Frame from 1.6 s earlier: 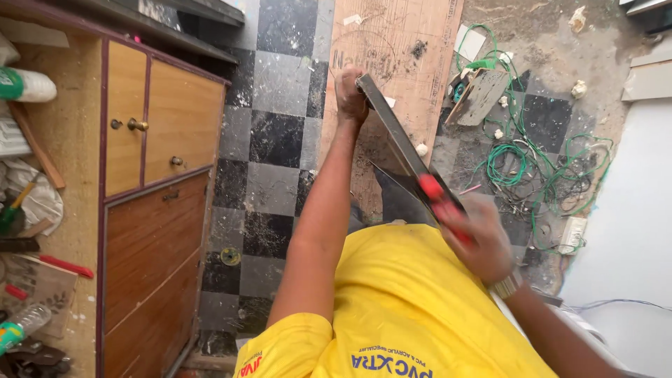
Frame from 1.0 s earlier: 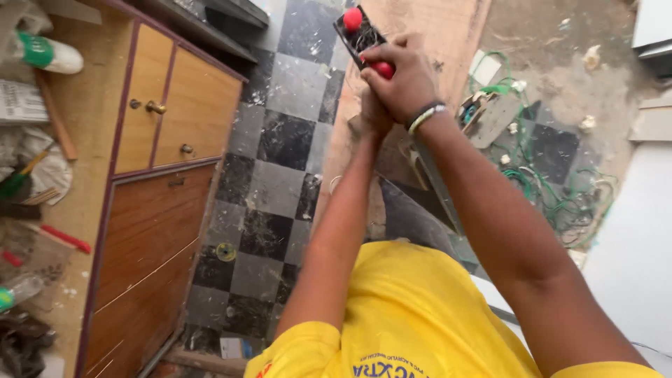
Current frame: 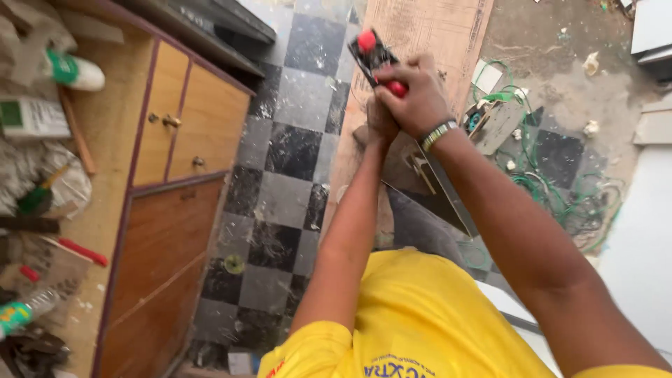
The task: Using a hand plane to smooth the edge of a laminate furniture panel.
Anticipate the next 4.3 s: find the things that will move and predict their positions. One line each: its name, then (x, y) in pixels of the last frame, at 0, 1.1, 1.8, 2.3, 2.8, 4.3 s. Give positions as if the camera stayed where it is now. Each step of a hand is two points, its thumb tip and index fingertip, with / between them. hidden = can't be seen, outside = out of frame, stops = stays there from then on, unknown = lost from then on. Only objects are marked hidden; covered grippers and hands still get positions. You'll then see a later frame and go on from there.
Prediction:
black hand plane with red knob and handle: (379, 63) (438, 170) (368, 69) (462, 212) (423, 152) (392, 101)
glossy dark laminate panel with white back: (424, 178) (402, 154) (412, 181) (410, 164) (407, 172) (415, 176)
left hand: (394, 90)/(398, 86) (386, 92)/(379, 88) (381, 98)/(383, 88) (374, 90)/(386, 95) (387, 99)/(382, 95) (376, 89)/(390, 89)
right hand: (384, 96)/(383, 81) (439, 198)/(440, 181) (368, 100)/(369, 85) (458, 236)/(458, 218) (425, 182)/(426, 166) (400, 135)/(401, 121)

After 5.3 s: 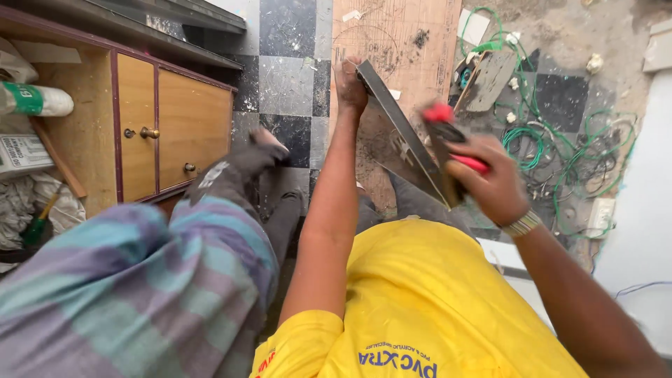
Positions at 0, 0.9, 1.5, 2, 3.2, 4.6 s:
black hand plane with red knob and handle: (449, 152) (503, 212) (487, 210) (496, 209) (419, 175) (511, 190)
glossy dark laminate panel with white back: (399, 142) (364, 178) (364, 176) (367, 183) (367, 183) (401, 165)
left hand: (344, 55)/(366, 71) (338, 121)/(310, 97) (305, 113)/(311, 115) (293, 130)/(272, 112) (439, 197)/(420, 173) (447, 198)/(424, 166)
right hand: (456, 169)/(457, 150) (517, 228)/(497, 188) (502, 222)/(485, 195) (492, 232)/(513, 186) (509, 196)/(532, 161) (543, 200)/(503, 187)

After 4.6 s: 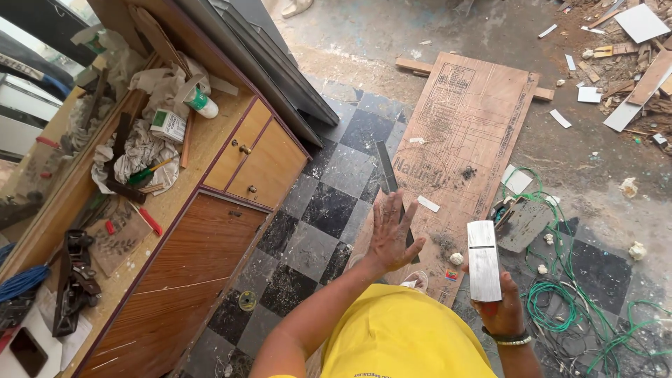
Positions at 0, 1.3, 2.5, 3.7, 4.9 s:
black hand plane with red knob and handle: (484, 261) (408, 249) (419, 260) (392, 154) (389, 125)
glossy dark laminate panel with white back: (393, 192) (376, 188) (381, 175) (374, 176) (380, 175)
left hand: (424, 240)/(410, 201) (419, 233)/(385, 207) (421, 226)/(394, 204) (428, 228)/(397, 199) (419, 226)/(396, 199)
right hand: (508, 274)/(479, 261) (408, 267)/(412, 249) (409, 277)/(416, 261) (385, 174)/(390, 165) (386, 149)/(393, 136)

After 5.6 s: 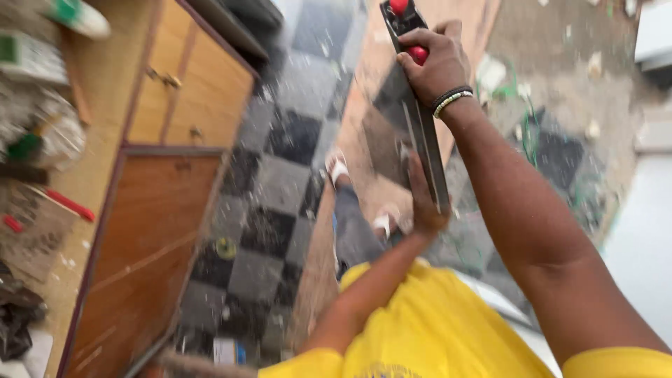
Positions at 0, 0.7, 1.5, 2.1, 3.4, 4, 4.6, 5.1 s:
black hand plane with red knob and handle: (410, 31) (421, 147) (439, 208) (478, 134) (463, 190) (464, 214) (461, 215) (484, 213)
glossy dark laminate panel with white back: (404, 131) (395, 118) (397, 125) (412, 143) (403, 130) (403, 130) (403, 130) (398, 150)
left hand: (448, 188)/(413, 160) (445, 187)/(418, 160) (444, 188)/(412, 162) (448, 201)/(413, 168) (350, 255)/(382, 307) outside/(628, 257) (471, 263)/(532, 140) (379, 61)/(397, 60)
right hand: (404, 61)/(410, 52) (418, 170)/(425, 158) (434, 230)/(439, 215) (476, 145)/(481, 138) (463, 201)/(467, 194) (465, 217)/(470, 210) (465, 218)/(468, 210) (517, 223)/(488, 213)

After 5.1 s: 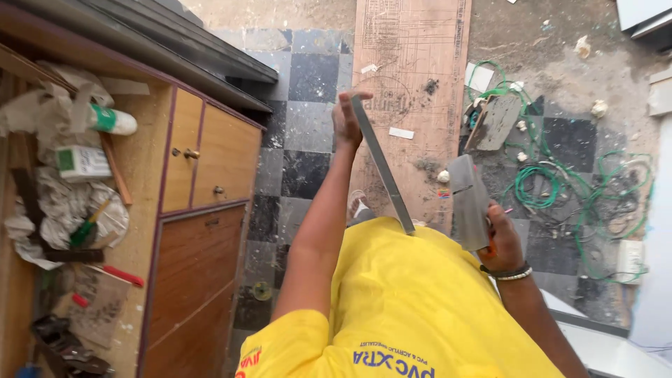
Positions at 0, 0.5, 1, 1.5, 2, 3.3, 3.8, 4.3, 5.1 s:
black hand plane with red knob and handle: (470, 204) (451, 216) (393, 65) (453, 202) (425, 160) (395, 74) (452, 220) (381, 63) (384, 66)
glossy dark laminate panel with white back: (382, 164) (405, 160) (402, 157) (402, 156) (401, 158) (401, 153) (400, 153) (406, 158) (410, 161)
left hand: (342, 95)/(361, 88) (369, 72)/(387, 95) (367, 71)/(391, 88) (368, 70)/(389, 92) (372, 72)/(391, 93) (363, 64)/(387, 82) (364, 70)/(384, 92) (374, 81)/(376, 71) (364, 72)/(386, 77)
right hand: (500, 207)/(475, 203) (447, 236)/(451, 220) (393, 96)/(396, 84) (446, 221)/(451, 207) (421, 184)/(425, 173) (394, 101)/(399, 90) (446, 235)/(449, 222) (384, 95)/(387, 81) (384, 96)/(387, 82)

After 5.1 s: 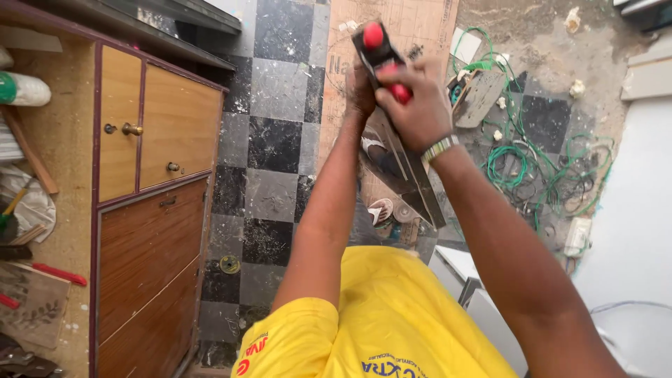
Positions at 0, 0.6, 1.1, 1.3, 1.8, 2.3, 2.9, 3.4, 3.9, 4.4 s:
black hand plane with red knob and handle: (384, 63) (389, 89) (447, 239) (422, 172) (432, 194) (378, 42) (415, 125) (446, 224) (376, 56) (417, 171)
glossy dark laminate panel with white back: (401, 163) (398, 170) (392, 146) (386, 143) (383, 142) (399, 157) (396, 157) (392, 152) (398, 167) (386, 142)
left hand: (356, 55)/(381, 61) (356, 55)/(378, 72) (350, 50)/(373, 73) (351, 52)/(373, 75) (347, 50)/(369, 72) (355, 51)/(381, 56) (356, 50)/(376, 66) (350, 53)/(372, 79) (356, 60)/(379, 61) (353, 54)/(372, 77)
right hand: (381, 101)/(386, 83) (385, 123)/(393, 108) (441, 259)/(445, 243) (417, 197)/(424, 183) (426, 221)/(432, 208) (375, 82)/(379, 63) (411, 157)/(423, 136) (438, 245)/(443, 228) (374, 99)/(378, 81) (413, 198)/(421, 184)

